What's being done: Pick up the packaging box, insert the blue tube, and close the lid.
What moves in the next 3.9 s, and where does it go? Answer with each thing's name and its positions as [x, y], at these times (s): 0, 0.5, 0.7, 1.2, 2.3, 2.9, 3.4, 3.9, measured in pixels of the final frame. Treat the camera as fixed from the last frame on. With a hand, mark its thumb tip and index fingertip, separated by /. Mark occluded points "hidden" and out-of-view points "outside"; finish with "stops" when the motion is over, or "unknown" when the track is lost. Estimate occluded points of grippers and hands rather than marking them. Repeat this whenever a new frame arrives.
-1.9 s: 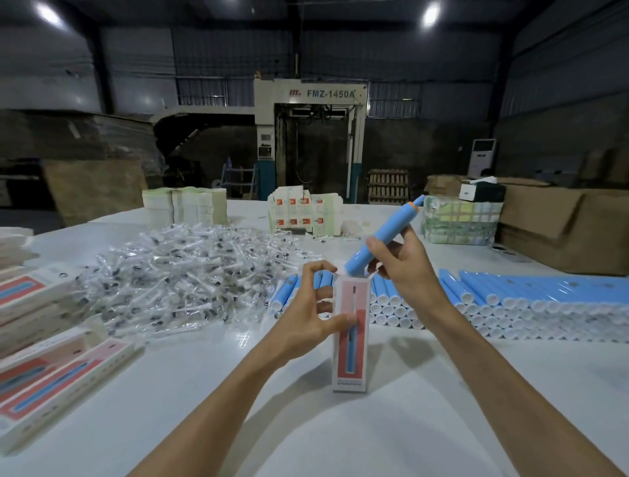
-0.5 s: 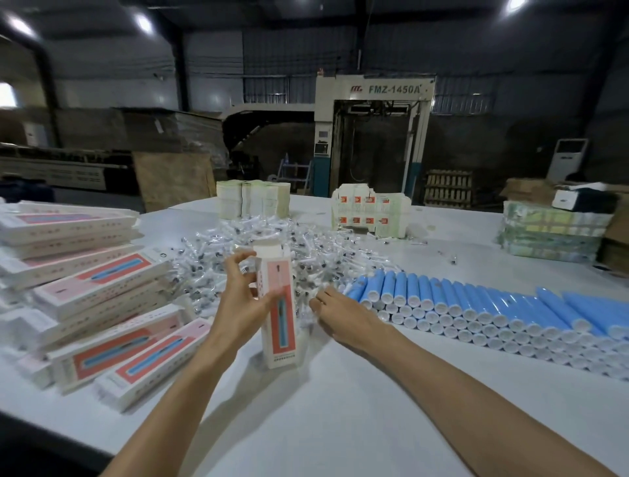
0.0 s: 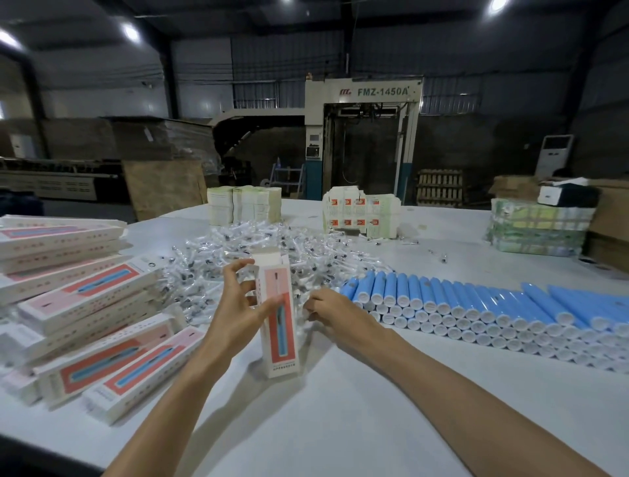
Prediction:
white and pink packaging box: [278, 318] [320, 313] [365, 302] [425, 331] [431, 356] [443, 368] [443, 367] [440, 371]
wrapped white brush head: [307, 317] [362, 264] [426, 217] [425, 261] hidden hidden hidden hidden
left hand: [280, 296]/[252, 264] [326, 292]/[299, 254] [368, 287]/[347, 245] [432, 311]/[407, 266] [444, 315]/[428, 281] [458, 324]/[435, 290] [459, 325]/[436, 282] [457, 323]/[439, 285]
right hand: [315, 321]/[307, 314] [368, 256]/[375, 234] [444, 201]/[443, 191] [423, 257]/[433, 251] [450, 303]/[452, 302] [464, 288]/[449, 286] [464, 294]/[450, 293] [463, 303]/[452, 297]

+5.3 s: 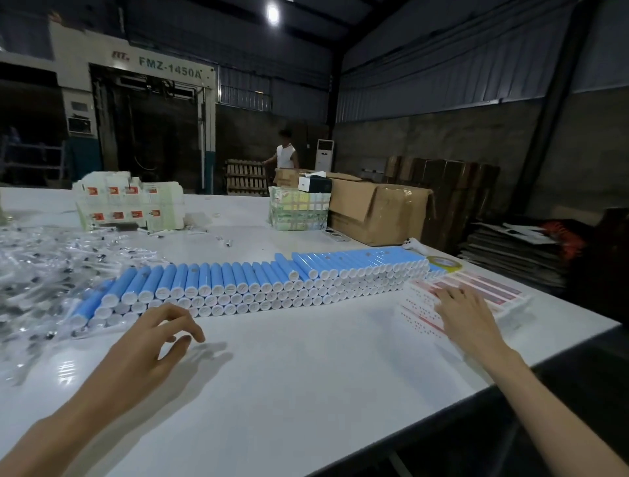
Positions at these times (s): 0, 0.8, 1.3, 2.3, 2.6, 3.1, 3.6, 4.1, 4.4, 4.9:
white and pink packaging box: outside outside outside [106, 333] [103, 339] [121, 342] [120, 359] [129, 352] [130, 347] [49, 339]
blue tube: [286, 266] [286, 266] [286, 266] [278, 260] [276, 259] [160, 217] [160, 239] [174, 242] [157, 254] hidden
left hand: [185, 341]/[202, 341] [117, 339]/[130, 326] outside [134, 297]/[122, 294] [128, 311]/[119, 303] [161, 316]/[116, 260] [167, 332]/[145, 266] [165, 328]/[130, 278] [165, 325]/[126, 274] [98, 314]/[49, 262]
right hand: [438, 307]/[436, 288] [161, 315]/[152, 311] [111, 352]/[99, 354] [287, 251]/[289, 254] [288, 263]/[285, 264] [171, 210]/[169, 208] [164, 224]/[174, 224] [174, 240]/[181, 232] [157, 257]/[156, 256] [126, 271]/[120, 259]

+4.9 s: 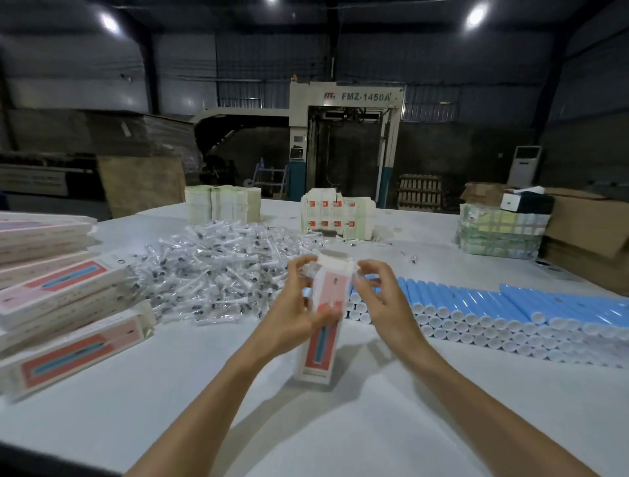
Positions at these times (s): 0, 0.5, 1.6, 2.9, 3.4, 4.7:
white and pink packaging box: [325, 320] [234, 301] [386, 323] [385, 338] [386, 343] [371, 309]
wrapped white brush head: hidden [270, 347] [390, 258] hidden hidden hidden
left hand: [338, 306]/[315, 259] [244, 282]/[212, 244] [400, 312]/[374, 269] [397, 308]/[382, 281] [400, 310]/[378, 278] [370, 296]/[345, 281]
right hand: [359, 275]/[356, 264] [278, 335]/[272, 333] [389, 248]/[401, 242] [413, 268]/[407, 266] [403, 279]/[390, 286] [361, 334]/[380, 297]

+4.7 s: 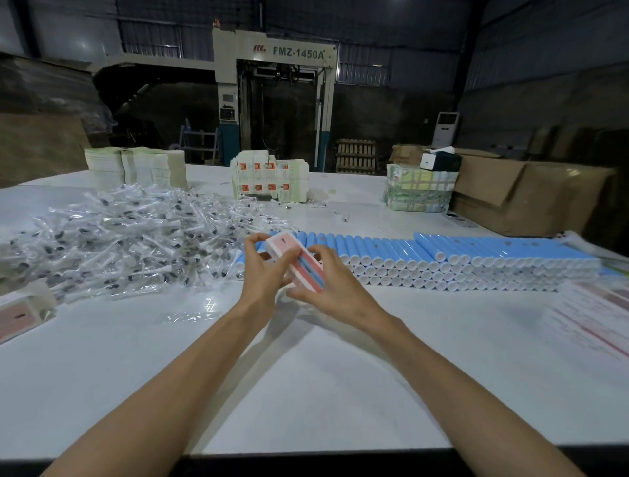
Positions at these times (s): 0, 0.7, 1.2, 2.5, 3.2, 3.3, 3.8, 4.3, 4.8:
white and pink packaging box: [298, 263] [554, 325] [567, 333] hidden [532, 306] stops
white and pink packaging box: [22, 315] hidden hidden outside [271, 264] [271, 261] [271, 261] [294, 279] [295, 284]
blue tube: [429, 246] [429, 246] [429, 246] [429, 246] [421, 242] [420, 241] [414, 238] [317, 183] [320, 207]
left hand: [297, 250]/[272, 238] [322, 285]/[332, 275] [313, 287]/[327, 280] outside [284, 244]/[273, 247] [282, 246]/[273, 249] [283, 246]/[270, 244] [308, 261]/[286, 232] [311, 270]/[279, 239]
right hand: [289, 286]/[306, 251] [549, 331]/[552, 312] [574, 346]/[575, 332] [292, 292]/[282, 294] [405, 231]/[404, 228] [423, 235]/[425, 233] [428, 243]/[427, 244] [316, 183]/[312, 181] [316, 211]/[325, 204]

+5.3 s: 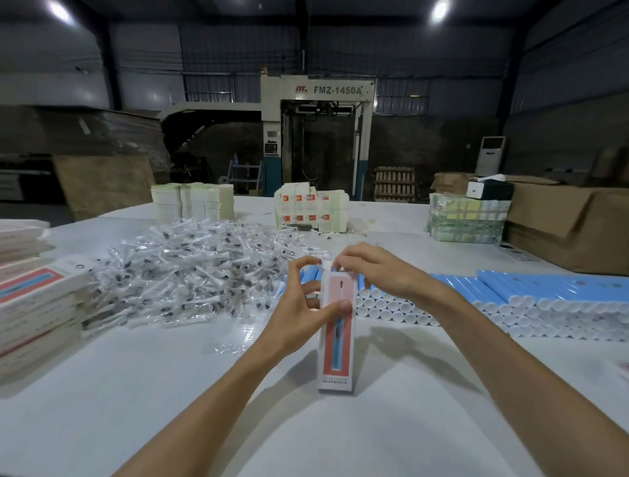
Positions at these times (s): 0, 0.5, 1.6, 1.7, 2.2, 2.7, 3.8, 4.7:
white and pink packaging box: [338, 330] [223, 295] [261, 311] [295, 313] [361, 316] [358, 316] [357, 319] [358, 337]
wrapped white brush head: hidden hidden [323, 241] [347, 227] [379, 237] [356, 253] hidden hidden
left hand: [351, 299]/[320, 263] [227, 262]/[195, 240] [266, 276]/[237, 253] [302, 276]/[274, 251] [371, 287]/[342, 265] [368, 288]/[337, 256] [358, 281]/[342, 264] [373, 295]/[364, 269]
right hand: [339, 259]/[335, 268] [276, 292]/[271, 286] [335, 239]/[334, 236] [363, 225]/[360, 222] [395, 225]/[400, 225] [355, 241]/[355, 241] [361, 271]/[357, 261] [380, 251]/[363, 261]

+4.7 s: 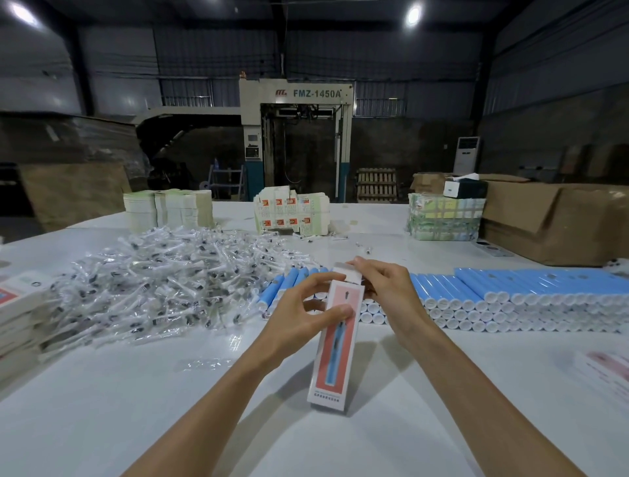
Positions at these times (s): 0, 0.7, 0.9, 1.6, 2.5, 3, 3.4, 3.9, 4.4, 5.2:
white and pink packaging box: [336, 344] [333, 342] [333, 342] [330, 352] [335, 343] [358, 318] [552, 339] outside outside hidden
white and pink packaging box: [20, 293] [20, 293] [20, 293] [20, 293] [20, 293] hidden hidden hidden hidden outside
left hand: [350, 301]/[341, 273] [346, 303]/[324, 264] [345, 300]/[329, 266] [347, 307]/[336, 274] [336, 295]/[325, 280] [348, 301]/[332, 285] [365, 340]/[379, 328] [362, 341]/[377, 339] [341, 316]/[351, 311] outside
right hand: [356, 255]/[340, 266] [344, 279]/[339, 276] [346, 280]/[339, 277] [351, 289]/[347, 288] [340, 285]/[334, 279] [353, 342]/[358, 300] [553, 364]/[546, 329] outside [400, 314]/[395, 311] [301, 328]/[288, 329]

